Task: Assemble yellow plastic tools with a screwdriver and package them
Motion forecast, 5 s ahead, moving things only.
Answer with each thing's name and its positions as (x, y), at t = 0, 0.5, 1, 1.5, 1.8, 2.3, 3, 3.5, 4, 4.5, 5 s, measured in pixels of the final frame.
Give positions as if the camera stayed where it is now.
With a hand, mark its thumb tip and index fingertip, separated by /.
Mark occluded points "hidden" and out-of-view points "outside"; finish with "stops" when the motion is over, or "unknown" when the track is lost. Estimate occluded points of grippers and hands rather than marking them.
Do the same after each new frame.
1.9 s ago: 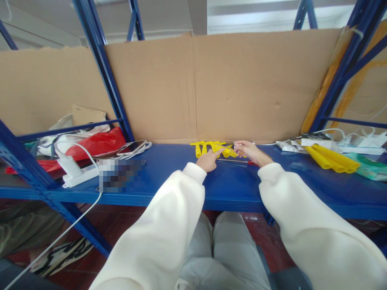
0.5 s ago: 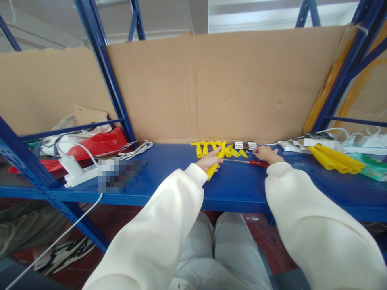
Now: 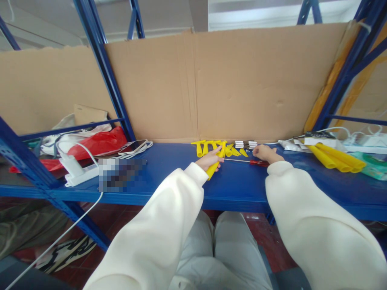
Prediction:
right hand: (255, 154)/(252, 156) (255, 154)/(254, 157) (256, 154)/(254, 157) (254, 154)/(254, 157) (253, 154)/(253, 156) (253, 155)/(253, 155) (255, 154)/(253, 152) (255, 153)/(252, 152) (237, 142)/(236, 143) (227, 146)/(230, 147) (226, 146)/(230, 148)

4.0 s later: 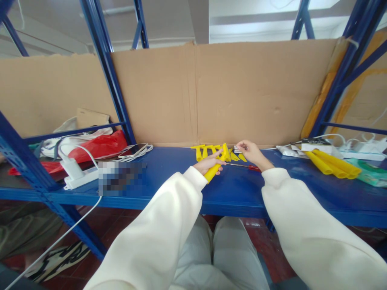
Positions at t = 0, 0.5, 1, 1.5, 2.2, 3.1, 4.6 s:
red-handled screwdriver: (246, 167) (246, 167) (246, 167) (246, 167) (246, 167) (246, 163) (251, 153)
left hand: (225, 164)/(222, 149) (225, 165)/(223, 151) (226, 165)/(224, 150) (227, 165)/(226, 150) (223, 159)/(219, 145) (217, 158)/(211, 146) (220, 160)/(214, 149)
right hand: (237, 147)/(235, 148) (226, 150)/(229, 152) (225, 151)/(229, 153) (227, 151)/(229, 147) (231, 152)/(234, 153) (248, 168)/(253, 165) (256, 156)/(256, 154)

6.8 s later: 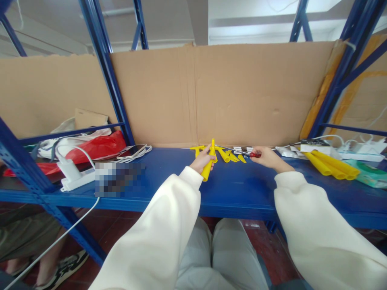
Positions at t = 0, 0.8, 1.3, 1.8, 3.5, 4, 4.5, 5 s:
right hand: (250, 157)/(254, 157) (243, 162)/(250, 160) (242, 162)/(249, 159) (241, 161)/(246, 160) (242, 162)/(249, 162) (242, 161)/(250, 161) stops

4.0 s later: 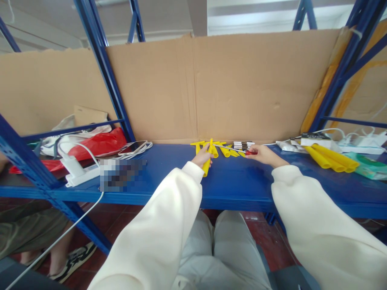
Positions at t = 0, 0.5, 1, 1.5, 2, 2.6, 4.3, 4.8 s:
red-handled screwdriver: (241, 151) (242, 152) (242, 152) (242, 152) (242, 152) (241, 152) (241, 160) (242, 159)
right hand: (242, 155)/(250, 155) (242, 156)/(251, 154) (242, 157)/(251, 154) (241, 157)/(250, 154) (241, 156)/(250, 154) (242, 157)/(250, 158) (244, 163)/(246, 163) (244, 163)/(245, 162)

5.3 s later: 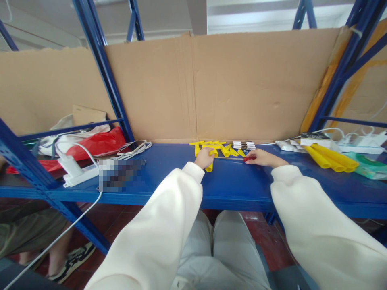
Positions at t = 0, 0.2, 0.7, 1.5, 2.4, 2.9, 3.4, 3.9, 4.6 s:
black and white packaging card: (248, 145) (248, 145) (248, 145) (248, 145) (244, 146) (245, 146) (230, 135) (223, 136) (219, 141)
left hand: (212, 154)/(216, 150) (211, 154)/(215, 149) (210, 153)/(216, 150) (211, 153)/(218, 152) (212, 153)/(218, 152) (211, 152)/(218, 152) (211, 148)/(215, 146) (216, 142)/(218, 144) (211, 144)/(208, 148)

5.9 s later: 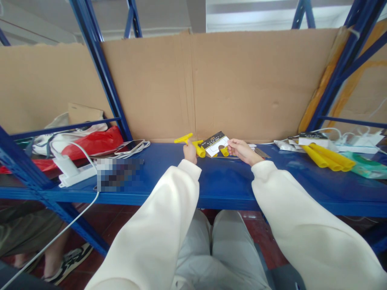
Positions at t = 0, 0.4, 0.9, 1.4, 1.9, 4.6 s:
yellow T-shaped plastic tool: (187, 143) (191, 144) (192, 143) (192, 142) (191, 143) (218, 160)
black and white packaging card: (215, 144) (214, 146) (213, 145) (215, 147) (213, 147) (206, 149)
left hand: (189, 139)/(193, 141) (201, 139)/(203, 139) (203, 135)/(204, 138) stops
right hand: (224, 140)/(229, 146) (223, 144)/(228, 148) (221, 144)/(226, 149) (219, 147)/(224, 148) (217, 148)/(221, 150) (212, 158)/(204, 154)

